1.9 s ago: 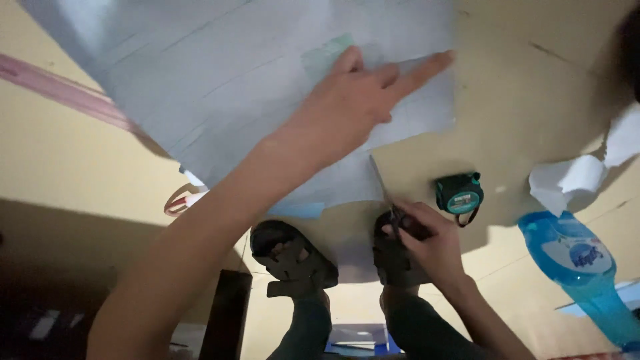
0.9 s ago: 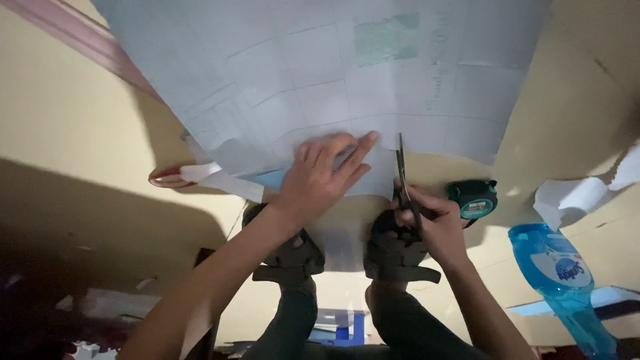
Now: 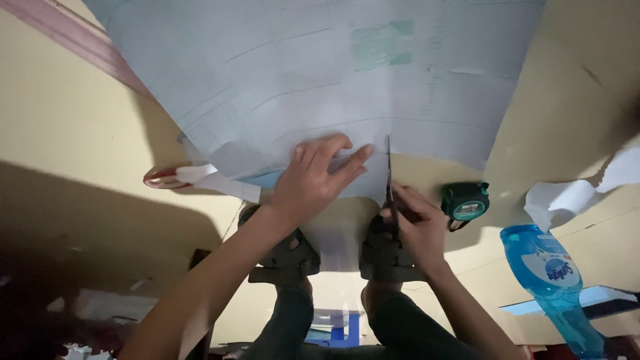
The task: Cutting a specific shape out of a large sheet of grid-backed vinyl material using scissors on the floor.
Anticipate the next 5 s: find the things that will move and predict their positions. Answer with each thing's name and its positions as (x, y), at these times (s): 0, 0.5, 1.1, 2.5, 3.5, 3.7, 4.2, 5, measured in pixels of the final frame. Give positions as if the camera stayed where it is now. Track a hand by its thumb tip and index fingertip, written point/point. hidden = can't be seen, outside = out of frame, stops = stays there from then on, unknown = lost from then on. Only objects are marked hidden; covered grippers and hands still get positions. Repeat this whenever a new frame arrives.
left hand: (360, 168)/(370, 150) (360, 170)/(373, 155) (358, 167)/(380, 155) (359, 164)/(381, 156) (358, 164)/(383, 156) (359, 164)/(383, 157) (358, 164)/(383, 157) (363, 167)/(378, 152)

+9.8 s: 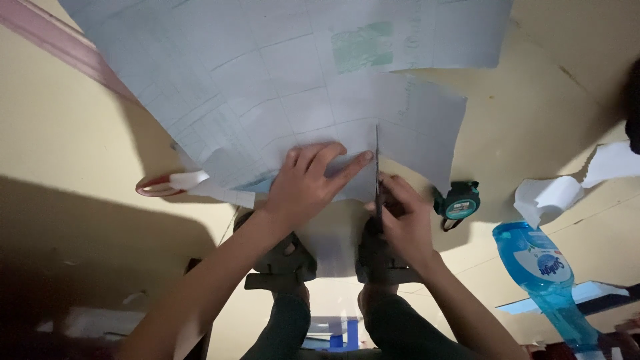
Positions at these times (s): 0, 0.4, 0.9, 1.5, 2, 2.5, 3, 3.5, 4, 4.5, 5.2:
large grid-backed vinyl sheet: (297, 74) (296, 74) (295, 73) (295, 73) (295, 74) (294, 74) (294, 75) (294, 74) (295, 74) (296, 75) (281, 90)
left hand: (350, 170)/(369, 158) (348, 171)/(367, 159) (346, 168)/(367, 154) (353, 168)/(364, 156) (353, 168)/(366, 156) (353, 168)/(364, 155) (353, 168)/(366, 157) (354, 169)/(365, 158) (355, 170)/(367, 155) (353, 171)/(367, 157) (354, 170)/(356, 117)
right hand: (362, 200)/(373, 176) (365, 197)/(376, 171) (363, 198)/(370, 171) (373, 200)/(382, 172) (368, 202)/(377, 174) (370, 201)/(378, 173) (375, 194)/(379, 168) (363, 199)/(372, 173) (363, 202)/(374, 175) (360, 198)/(369, 172) (393, 198)/(385, 171)

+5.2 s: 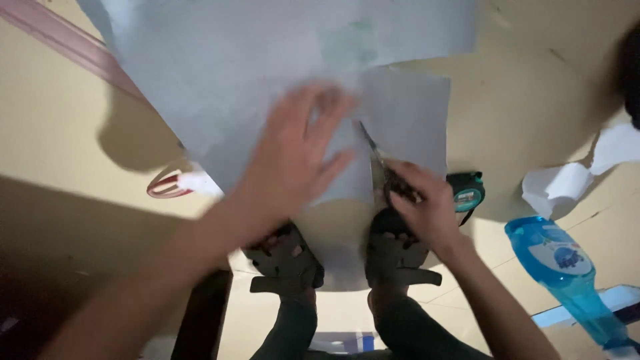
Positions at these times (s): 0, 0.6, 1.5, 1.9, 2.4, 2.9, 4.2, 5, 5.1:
large grid-backed vinyl sheet: (280, 75) (245, 165) (231, 180) (229, 181) (230, 182) (231, 186) (221, 190) stops
black-handled scissors: (384, 164) (410, 210) (397, 222) (397, 216) (399, 215) (403, 220) (383, 220) stops
left hand: (353, 154)/(352, 98) (367, 165)/(332, 156) (327, 165)/(294, 175) (324, 165)/(306, 178) (326, 164)/(304, 175) (328, 170)/(297, 179) stops
right hand: (396, 191)/(386, 163) (418, 224)/(398, 192) (409, 252)/(399, 223) (411, 241)/(400, 207) (407, 236)/(410, 218) (421, 245)/(424, 233) (396, 241)/(390, 227) (393, 237)/(387, 219) (393, 238)/(387, 221)

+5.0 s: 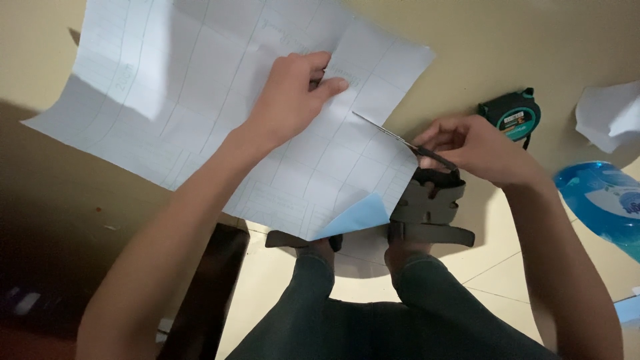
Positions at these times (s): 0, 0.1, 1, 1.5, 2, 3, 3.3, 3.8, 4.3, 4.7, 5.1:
right hand: (419, 164)/(412, 150) (419, 164)/(413, 150) (417, 159)/(409, 146) (418, 159)/(409, 142) (412, 156)/(406, 141) (408, 153)/(402, 138) (411, 157)/(405, 139) (424, 157)/(417, 147) (422, 156)/(412, 139) (419, 156)/(410, 142) (416, 154)/(408, 137)

